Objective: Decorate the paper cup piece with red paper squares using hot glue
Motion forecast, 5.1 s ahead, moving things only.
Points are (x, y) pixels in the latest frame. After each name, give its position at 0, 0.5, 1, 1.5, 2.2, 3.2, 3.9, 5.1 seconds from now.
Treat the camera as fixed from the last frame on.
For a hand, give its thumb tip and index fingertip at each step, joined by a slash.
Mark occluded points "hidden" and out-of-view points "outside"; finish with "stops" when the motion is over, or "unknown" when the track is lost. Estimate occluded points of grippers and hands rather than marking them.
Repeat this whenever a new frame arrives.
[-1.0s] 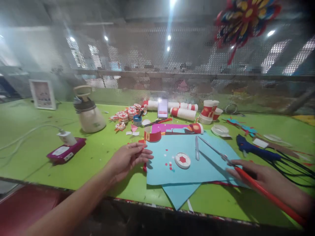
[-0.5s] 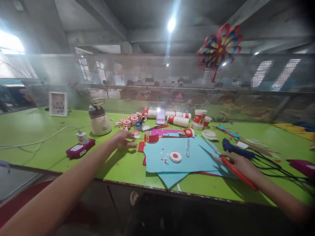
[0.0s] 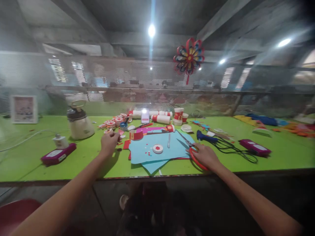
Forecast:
scissors with red and yellow handles: (192, 151) (191, 143) (186, 142) stops
blue hot glue gun: (206, 138) (206, 138) (206, 138) (206, 138) (206, 138) (217, 123) (179, 129) (174, 137)
left hand: (123, 133)/(121, 132) (149, 142)/(149, 144) (146, 147)/(147, 148) (147, 146)/(146, 146) (147, 144)/(145, 144) (158, 152)/(160, 140) (159, 152)/(161, 140) (159, 153)/(159, 138)
right hand: (190, 150)/(192, 147) (189, 141)/(191, 138) (184, 139)/(186, 136) (160, 136)/(164, 139) unknown

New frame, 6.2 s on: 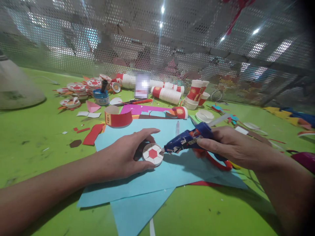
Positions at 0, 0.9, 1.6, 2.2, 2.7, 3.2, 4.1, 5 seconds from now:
blue hot glue gun: (193, 139) (192, 139) (194, 139) (261, 107) (233, 110) (213, 122) (218, 128) (218, 128)
left hand: (155, 165)/(160, 132) (155, 164)/(159, 133) (155, 165)/(159, 134) (154, 164)/(158, 135) (156, 163)/(158, 136) (154, 165)/(159, 135) (125, 133)/(132, 132) (125, 137)/(128, 140)
right hand: (193, 141)/(197, 156) (194, 141)/(201, 158) (196, 141)/(200, 157) (279, 100)/(239, 119) (224, 108)/(226, 106) (210, 125)/(211, 121) (153, 135)/(151, 139) (138, 139)/(136, 146)

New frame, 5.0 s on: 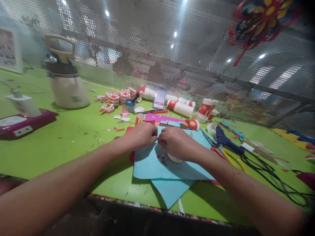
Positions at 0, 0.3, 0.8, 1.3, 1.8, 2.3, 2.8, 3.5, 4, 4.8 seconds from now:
tiny red paper square: (167, 137) (170, 136) (173, 134) (174, 133) (176, 143) (177, 141) (179, 145) (185, 147) (185, 153) (182, 154)
left hand: (154, 138)/(156, 141) (172, 136)/(173, 146) (177, 135)/(174, 143) (177, 135)/(175, 142) (177, 145)/(173, 153) (181, 143)/(173, 147) (184, 148)/(175, 151) (179, 159)/(177, 140) (179, 163)/(180, 145) (179, 162)/(177, 153)
right hand: (164, 141)/(162, 146) (175, 132)/(173, 139) (176, 137)/(169, 138) (182, 132)/(176, 136) (178, 142)/(179, 149) (178, 141)/(179, 147) (180, 146)/(182, 150) (187, 148)/(187, 150) (187, 152)/(187, 155) (183, 153)/(183, 157)

